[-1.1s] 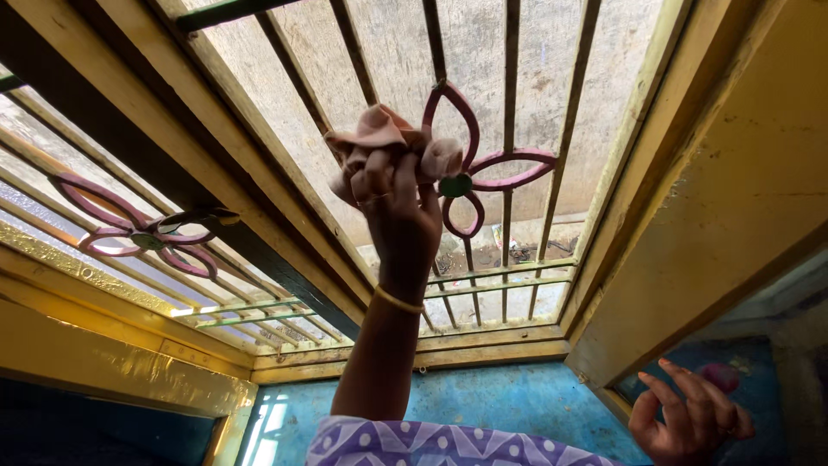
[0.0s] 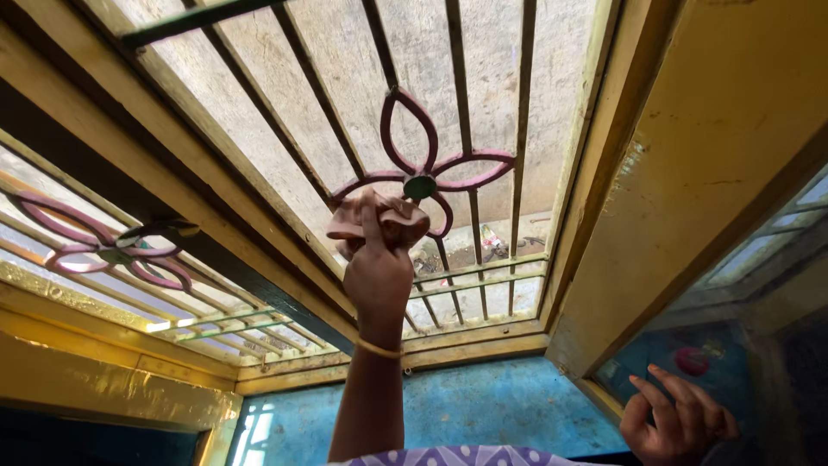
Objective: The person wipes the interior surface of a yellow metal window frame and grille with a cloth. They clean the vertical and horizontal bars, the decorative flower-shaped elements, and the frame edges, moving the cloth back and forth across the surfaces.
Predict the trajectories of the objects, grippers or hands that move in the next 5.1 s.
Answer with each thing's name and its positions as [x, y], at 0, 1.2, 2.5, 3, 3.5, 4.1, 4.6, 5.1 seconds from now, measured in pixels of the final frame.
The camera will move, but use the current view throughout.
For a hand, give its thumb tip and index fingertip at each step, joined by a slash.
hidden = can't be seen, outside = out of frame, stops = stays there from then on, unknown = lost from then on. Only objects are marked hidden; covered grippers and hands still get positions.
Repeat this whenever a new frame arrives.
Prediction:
pale pink cloth: [379, 221] [393, 205] [438, 169] [436, 153] [497, 146] [521, 105] [533, 80] [521, 72]
left hand: [401, 242]/[368, 197] [422, 231]/[398, 206] [488, 193]/[467, 157] [481, 167]/[466, 143] [517, 163]/[516, 137] [547, 107]/[536, 82] [540, 74]/[533, 63] [556, 125]/[547, 73]
right hand: [650, 394]/[638, 387] [644, 387]/[634, 379] [668, 393]/[657, 383] [668, 392]/[656, 385] [679, 397]/[666, 390] [668, 392]/[659, 386] [677, 391]/[670, 384] [671, 383]/[661, 377]

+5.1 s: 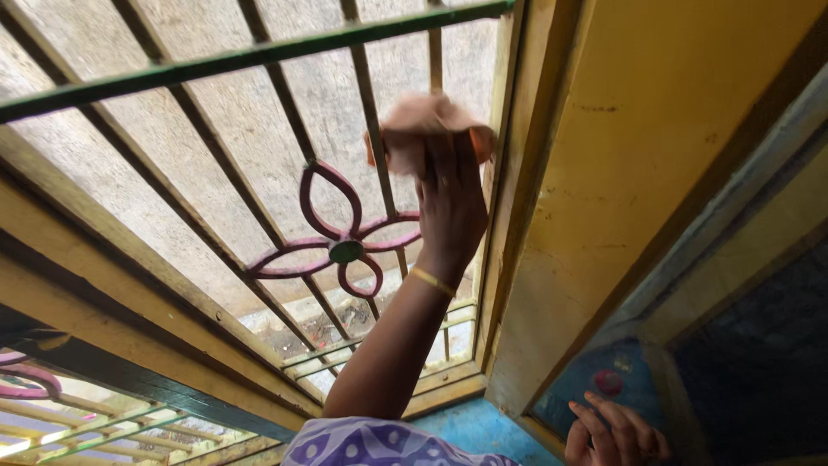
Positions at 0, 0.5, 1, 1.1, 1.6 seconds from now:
pale pink cloth: [427, 131] [467, 313] [454, 295] [449, 294] [450, 304]
left hand: [463, 179]/[450, 133] [451, 337]/[462, 317] [447, 293]/[433, 277] [446, 288]/[436, 274] [449, 322]/[439, 297]

